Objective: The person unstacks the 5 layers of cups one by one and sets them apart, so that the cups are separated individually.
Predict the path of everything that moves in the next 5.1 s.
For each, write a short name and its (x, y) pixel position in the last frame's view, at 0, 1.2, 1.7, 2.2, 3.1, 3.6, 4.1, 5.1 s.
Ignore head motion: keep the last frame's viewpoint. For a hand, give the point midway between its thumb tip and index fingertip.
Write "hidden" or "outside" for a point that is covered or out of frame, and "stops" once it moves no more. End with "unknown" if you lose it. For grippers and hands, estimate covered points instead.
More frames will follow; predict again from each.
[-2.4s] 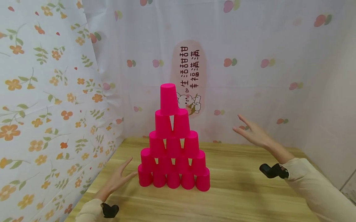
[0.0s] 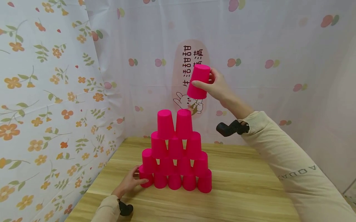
pink plastic cup: (199, 81) (234, 146) (234, 153) (238, 155) stops
pink plastic cup: (184, 124) (184, 124) (184, 124) (184, 124) (184, 124) (184, 124) (184, 124) (239, 113)
right hand: (200, 77) (234, 145) (234, 154) (236, 146) (204, 108) (187, 119) (185, 122) (242, 111)

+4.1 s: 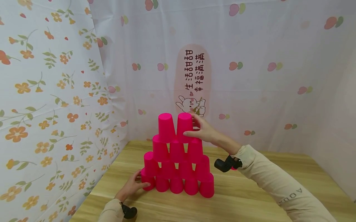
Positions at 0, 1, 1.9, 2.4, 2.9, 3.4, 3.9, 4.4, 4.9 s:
pink plastic cup: (185, 127) (240, 116) (252, 158) (249, 161) stops
right hand: (186, 124) (244, 114) (255, 156) (253, 161) (252, 157) (252, 122) (210, 107) (175, 116) (166, 125)

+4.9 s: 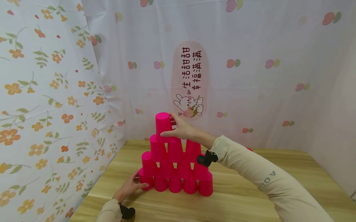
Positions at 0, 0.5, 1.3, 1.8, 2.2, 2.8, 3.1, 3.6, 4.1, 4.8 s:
pink plastic cup: (164, 127) (166, 122) (234, 92) (266, 121) (267, 143) (265, 157) (263, 160) stops
right hand: (164, 124) (167, 120) (236, 90) (269, 119) (269, 141) (267, 157) (266, 161) (265, 162) (271, 142) (228, 115)

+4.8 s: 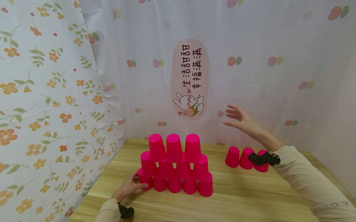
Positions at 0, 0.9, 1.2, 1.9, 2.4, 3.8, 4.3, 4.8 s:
pink plastic cup: (193, 148) (192, 148) (192, 148) (224, 129) (259, 144) (273, 172) stops
right hand: (228, 114) (194, 144) (194, 146) (227, 127) (262, 143) (279, 169) (268, 137) (202, 132)

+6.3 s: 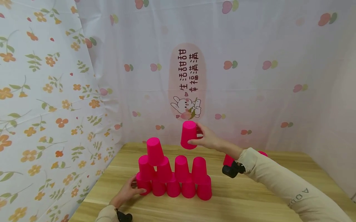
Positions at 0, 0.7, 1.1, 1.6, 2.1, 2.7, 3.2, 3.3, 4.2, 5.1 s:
pink plastic cup: (189, 134) (241, 142) (255, 161) (255, 169) stops
pink plastic cup: (155, 151) (155, 151) (155, 151) (155, 151) (155, 151) (155, 151) (155, 151) (155, 151) (155, 151) (172, 131)
right hand: (191, 134) (244, 142) (256, 161) (259, 169) (259, 174) (260, 166) (242, 130) (230, 125) (156, 145) (174, 129)

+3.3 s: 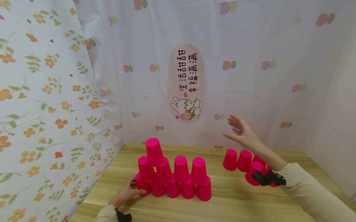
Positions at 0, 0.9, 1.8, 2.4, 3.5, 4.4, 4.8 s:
pink plastic cup: (154, 152) (155, 151) (171, 131) (229, 138) (238, 171) stops
right hand: (229, 126) (155, 146) (174, 129) (233, 137) (242, 171) (244, 161) (221, 149)

